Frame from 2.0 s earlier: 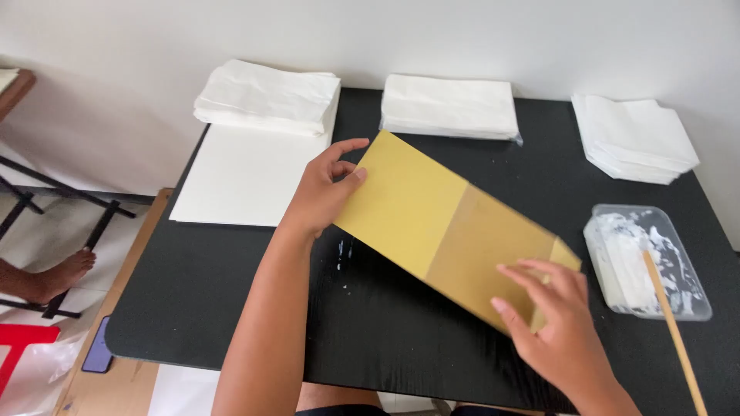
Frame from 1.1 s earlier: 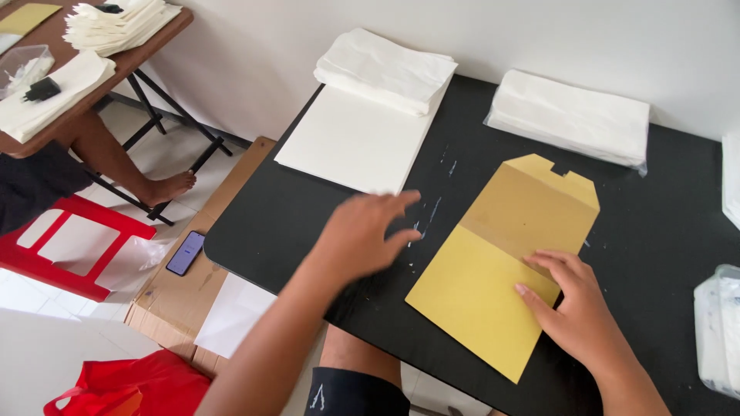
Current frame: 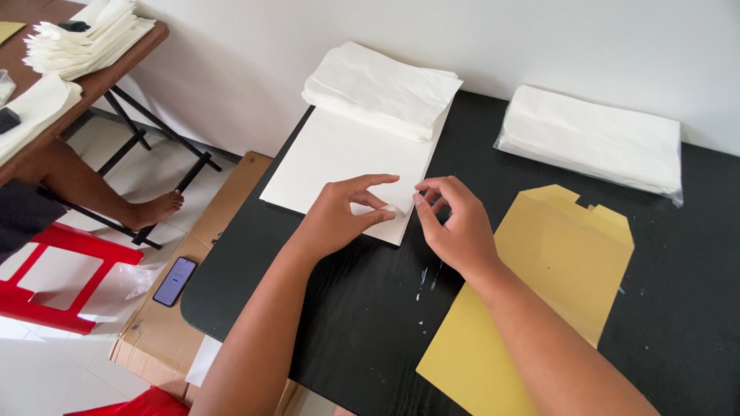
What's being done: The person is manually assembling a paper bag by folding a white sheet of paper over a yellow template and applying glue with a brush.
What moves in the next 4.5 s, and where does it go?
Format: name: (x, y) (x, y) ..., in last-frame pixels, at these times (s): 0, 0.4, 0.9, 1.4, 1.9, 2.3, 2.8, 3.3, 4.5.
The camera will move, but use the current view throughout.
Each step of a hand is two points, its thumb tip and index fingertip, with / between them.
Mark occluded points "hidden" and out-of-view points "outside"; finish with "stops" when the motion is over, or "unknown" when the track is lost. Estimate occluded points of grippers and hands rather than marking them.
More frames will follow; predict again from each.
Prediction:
white paper sheet: (356, 159) (362, 157) (377, 167) (389, 164) (390, 164) (390, 164) (390, 162) (393, 160) (385, 150)
folded white paper bag: (382, 86) (382, 86) (382, 86) (393, 74) (418, 86) (407, 78) (408, 75) (400, 68) (407, 79)
left hand: (394, 217)/(399, 176) (394, 199)/(395, 169) (383, 150)/(396, 108) (389, 129)/(425, 95) (387, 119)/(424, 129) (380, 120)/(422, 113) (375, 114)/(395, 116) (358, 104)/(400, 105) (382, 109)/(406, 70)
right hand: (417, 199)/(417, 190) (410, 216)/(405, 197) (406, 211)/(398, 205) (411, 210)/(403, 207) (411, 209)/(404, 206) (412, 208)/(405, 205) (410, 207)/(406, 209) (413, 207)/(408, 208) (425, 199)/(416, 198)

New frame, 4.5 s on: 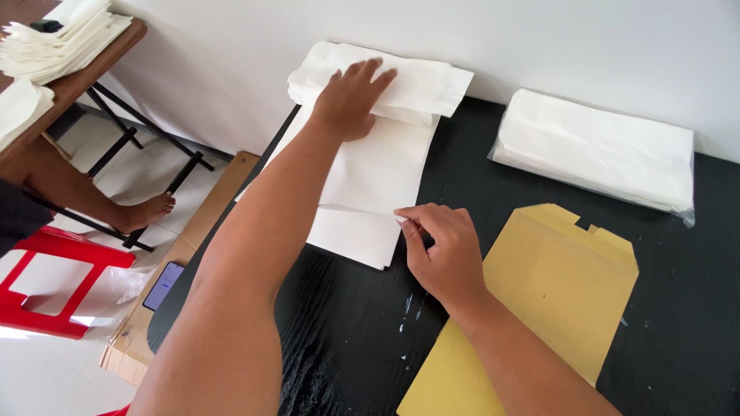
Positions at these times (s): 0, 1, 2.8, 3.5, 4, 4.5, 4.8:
yellow cardboard template: (530, 314) (530, 314) outside outside (647, 413) (566, 412) (549, 392)
white paper sheet: (361, 168) (484, 185) (435, 196) (509, 278) (523, 309) (534, 277) (534, 277)
folded white paper bag: (393, 81) hidden (370, 85) stops
left hand: (367, 113)/(391, 71) (399, 136)/(408, 83) (401, 170)/(400, 160) (545, 403)/(518, 335) outside/(496, 382) (495, 374)/(492, 299) (473, 352)/(489, 299)
right hand: (406, 221)/(396, 219) outside outside unknown

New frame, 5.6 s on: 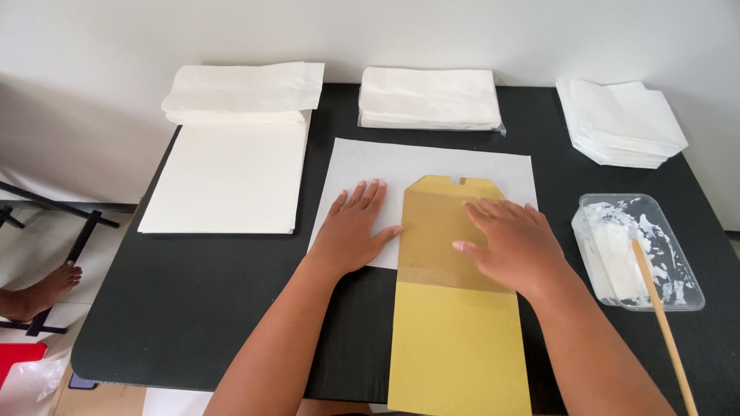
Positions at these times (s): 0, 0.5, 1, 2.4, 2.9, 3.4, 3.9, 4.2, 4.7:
yellow cardboard template: (456, 289) (455, 277) (454, 276) (452, 272) (451, 279) (438, 272) (437, 273) stops
left hand: (401, 231)/(385, 191) (401, 236)/(383, 191) (398, 234)/(379, 190) (430, 277)/(422, 209) (429, 283)/(418, 213) (414, 277)/(397, 212) (412, 277)/(402, 213) (410, 281)/(405, 216) (413, 284)/(407, 216)
right hand: (463, 247)/(467, 212) (448, 219)/(457, 191) (446, 217)/(456, 191) (473, 191)/(473, 167) (488, 186)/(484, 165) (482, 191)/(481, 172) (468, 203)/(484, 179) stops

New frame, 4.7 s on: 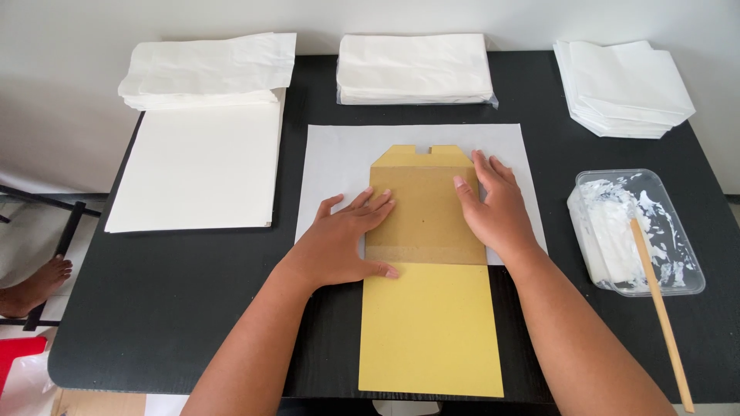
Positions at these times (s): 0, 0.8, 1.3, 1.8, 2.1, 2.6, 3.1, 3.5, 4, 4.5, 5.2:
white paper sheet: (417, 193) (417, 193) (417, 193) (416, 192) (410, 192) (414, 195) (408, 191) (398, 190) (391, 190) stops
left hand: (399, 276)/(392, 202) (400, 276)/(392, 200) (399, 275)/(392, 201) (399, 275)/(392, 200) (400, 275)/(390, 199) (420, 226)/(410, 177) (445, 235)/(425, 172) (419, 190)/(421, 171) (435, 226)/(434, 183) (430, 223)/(432, 185) (428, 217)/(426, 190)
right hand: (458, 181)/(477, 158) (457, 180)/(476, 158) (487, 184)/(516, 157) (490, 175)/(529, 144) (510, 162)/(558, 136) (500, 149)/(513, 145) (514, 143)/(486, 149) (487, 161)/(474, 159) (464, 181)/(450, 170) (453, 205)/(430, 180) (426, 223)/(429, 192)

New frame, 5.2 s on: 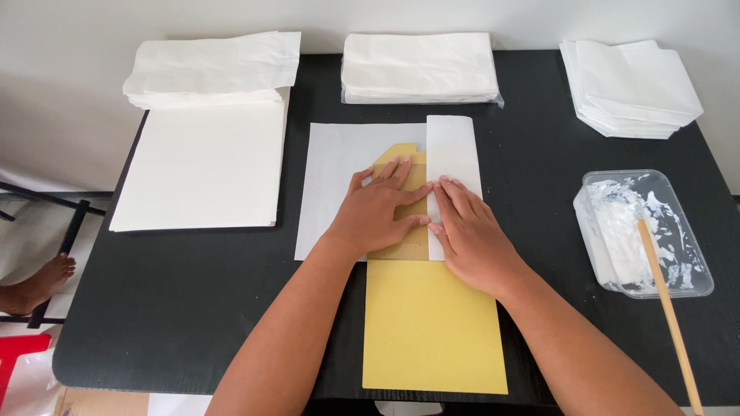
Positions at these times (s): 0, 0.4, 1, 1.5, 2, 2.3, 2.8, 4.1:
left hand: (432, 217)/(430, 189) (431, 218)/(428, 189) (429, 210)/(429, 188) (428, 190)/(427, 179) (484, 165)/(478, 146) (488, 146)/(476, 123) (458, 197)/(460, 160) (454, 237)/(449, 190)
right hand: (431, 223)/(434, 192) (423, 228)/(433, 194) (417, 237)/(431, 196) (420, 239)/(432, 198) (421, 240)/(433, 200) (422, 238)/(434, 198) (429, 241)/(430, 203) (478, 302)/(481, 254)

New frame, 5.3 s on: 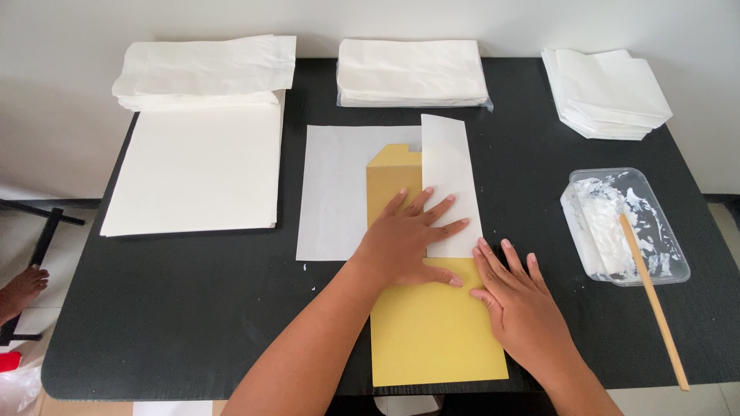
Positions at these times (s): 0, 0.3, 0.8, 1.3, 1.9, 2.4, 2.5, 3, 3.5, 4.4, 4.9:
left hand: (462, 284)/(468, 220) (462, 284)/(467, 221) (462, 286)/(465, 222) (468, 233)/(467, 190) (462, 234)/(471, 199) (461, 234)/(469, 199) (461, 233)/(469, 198) (459, 233)/(468, 198) (456, 234)/(464, 196) (464, 225)/(450, 181) (483, 172)/(471, 139)
right hand: (480, 294)/(473, 251) (480, 295)/(474, 250) (477, 294)/(480, 248) (466, 331)/(472, 297) (459, 346)/(456, 306) (460, 346)/(459, 300) (460, 346)/(460, 301) (460, 346)/(460, 303) (461, 344)/(460, 303) (458, 297)/(475, 251) (461, 295)/(477, 251)

